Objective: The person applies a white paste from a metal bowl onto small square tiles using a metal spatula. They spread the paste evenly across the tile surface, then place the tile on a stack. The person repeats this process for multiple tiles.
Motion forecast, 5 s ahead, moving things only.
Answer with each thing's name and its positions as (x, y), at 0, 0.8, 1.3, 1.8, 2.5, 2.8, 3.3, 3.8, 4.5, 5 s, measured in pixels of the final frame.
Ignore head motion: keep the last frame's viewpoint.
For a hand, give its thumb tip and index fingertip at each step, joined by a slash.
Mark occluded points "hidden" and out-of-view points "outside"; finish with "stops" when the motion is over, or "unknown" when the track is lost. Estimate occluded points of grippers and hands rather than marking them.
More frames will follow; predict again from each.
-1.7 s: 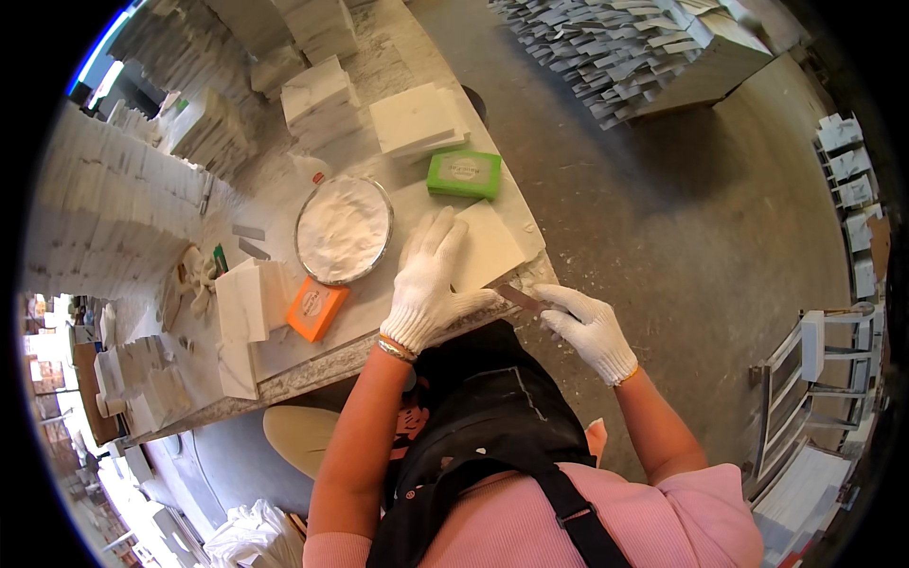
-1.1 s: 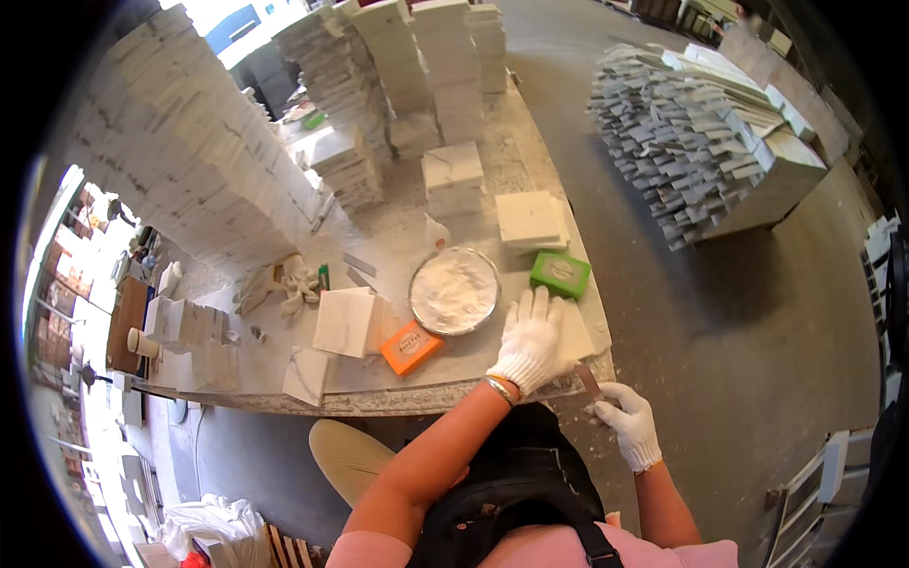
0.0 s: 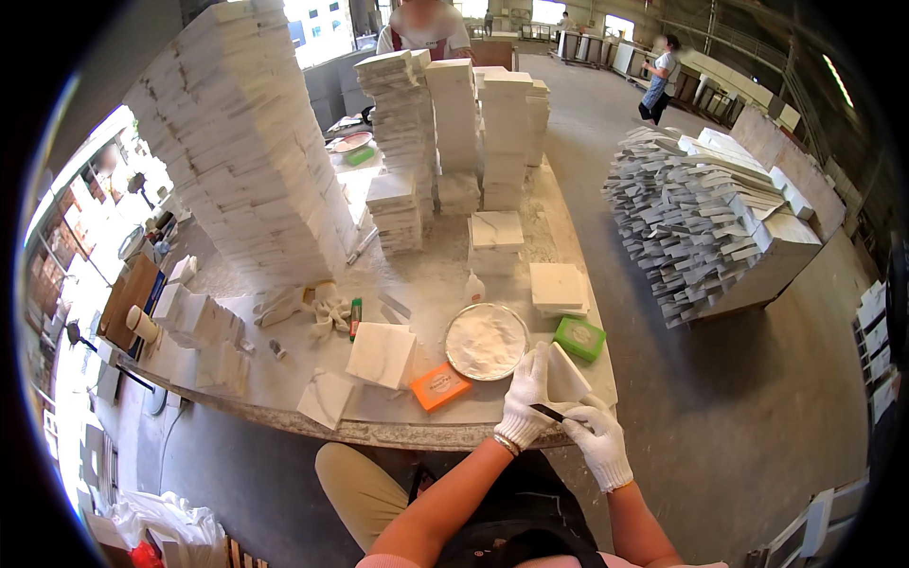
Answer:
white square marble tile: (564, 376) (577, 377) (574, 386) (569, 391) stops
flat metal spatula blade: (551, 415) (576, 397) (586, 386) (595, 374) (582, 395) (581, 395) (583, 388) (581, 382) (589, 379) (592, 378)
left hand: (576, 399)/(539, 343) (575, 406)/(544, 344) (571, 388)/(560, 357) (564, 395)/(563, 382) stops
right hand: (569, 424)/(571, 417) (588, 405)/(590, 398) (592, 421)/(593, 413) (621, 381)/(613, 371) (606, 388)/(597, 382) (606, 390)/(597, 381) (607, 391)/(600, 382) (608, 394)/(600, 381) (613, 399)/(605, 382) (614, 400)/(607, 382)

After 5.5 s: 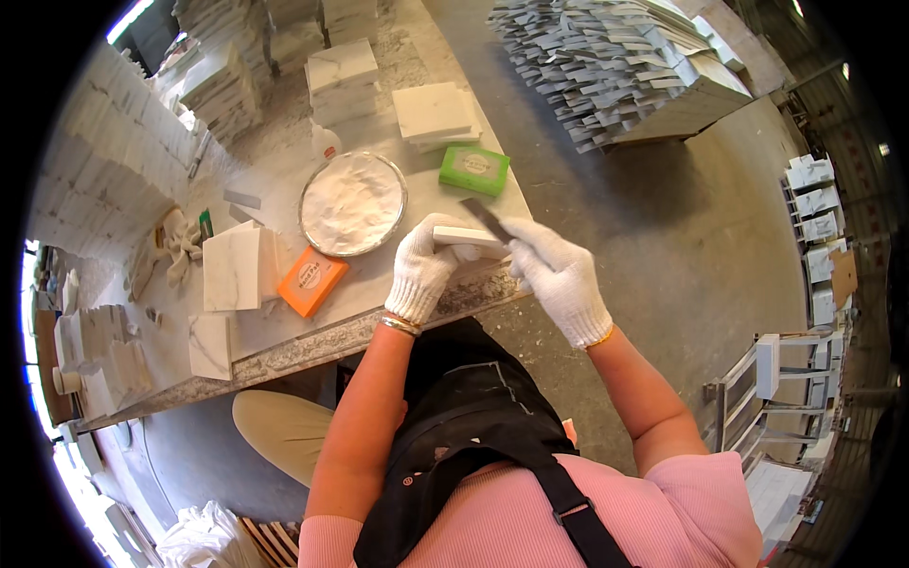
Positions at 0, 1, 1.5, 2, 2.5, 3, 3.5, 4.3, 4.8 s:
white square marble tile: (473, 241) (472, 247) (481, 238) (495, 271) (467, 298) (486, 358) (486, 275) (472, 242) (476, 241)
flat metal spatula blade: (487, 220) (488, 229) (506, 223) (500, 252) (602, 250) hidden hidden (494, 210) (470, 249)
left hand: (471, 250)/(466, 231) (470, 251)/(468, 236) (471, 244)/(472, 229) (480, 279)/(472, 262) (434, 288)/(444, 269) (475, 332)/(492, 312) (465, 293)/(462, 249) (467, 252)/(462, 232) (462, 242)/(466, 232)
right hand: (519, 250)/(511, 227) (520, 255)/(511, 234) (524, 259)/(520, 224) (536, 280)/(530, 270) (608, 279)/(596, 273) (525, 390)/(513, 366) (506, 296)/(505, 280) (533, 206)/(516, 193) (499, 222)/(480, 225)

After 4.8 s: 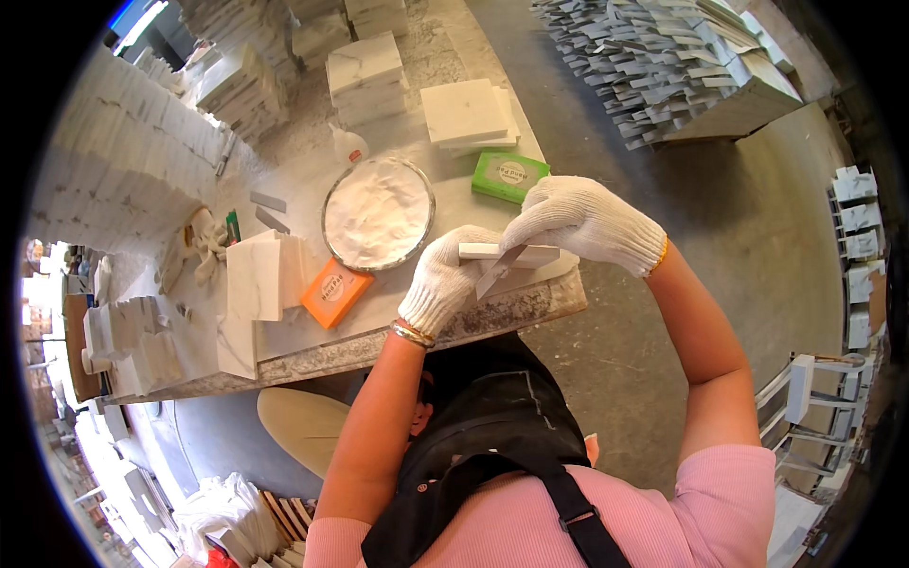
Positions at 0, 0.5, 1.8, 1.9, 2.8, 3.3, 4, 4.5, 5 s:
flat metal spatula blade: (498, 270) (482, 266) (517, 244) (521, 239) (566, 223) (545, 231) (572, 230) (533, 235) (562, 233)
right hand: (532, 241)/(511, 244) (520, 235)/(496, 236) (562, 253)/(546, 235) (561, 254)/(548, 234) (587, 257)/(585, 230) (570, 268)/(568, 240) (595, 265)/(598, 231) (557, 267)/(558, 239) (583, 278)/(583, 240)

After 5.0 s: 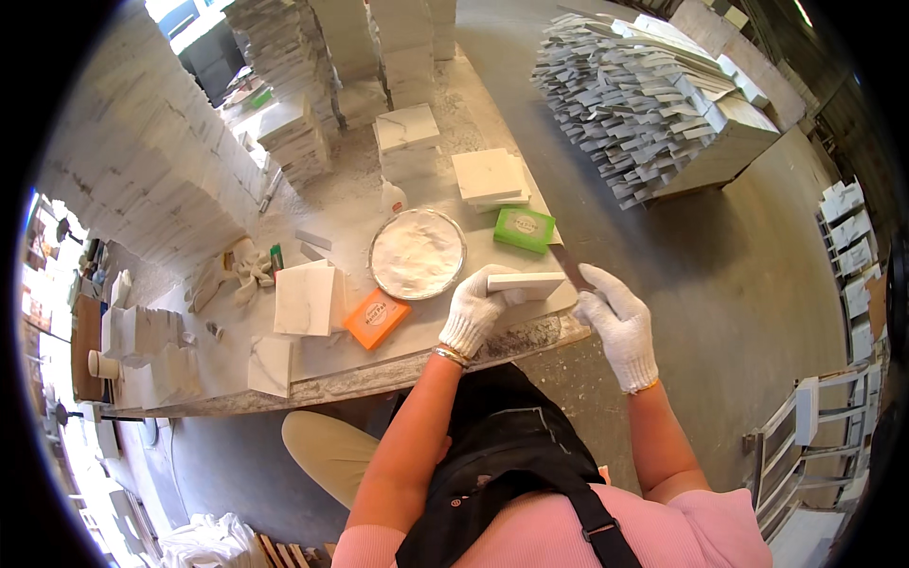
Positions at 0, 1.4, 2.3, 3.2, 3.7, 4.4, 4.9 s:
white square marble tile: (525, 285) (452, 382) (461, 421) (454, 405) (444, 400) (453, 425) (485, 451)
flat metal spatula blade: (570, 267) (448, 343) (487, 351) (496, 387) (450, 255) (447, 273) (447, 273)
left hand: (520, 295)/(517, 278) (413, 372)/(444, 347) (431, 417)/(461, 367) (422, 401)/(444, 366) (409, 397)/(435, 372) (420, 401)/(454, 379) (456, 411)/(492, 422)
right hand: (588, 300)/(586, 272) (477, 360)/(459, 332) (527, 369)/(513, 326) (531, 393)/(519, 347) (467, 258)/(459, 248) (466, 432)/(435, 363) (502, 459)/(466, 436)

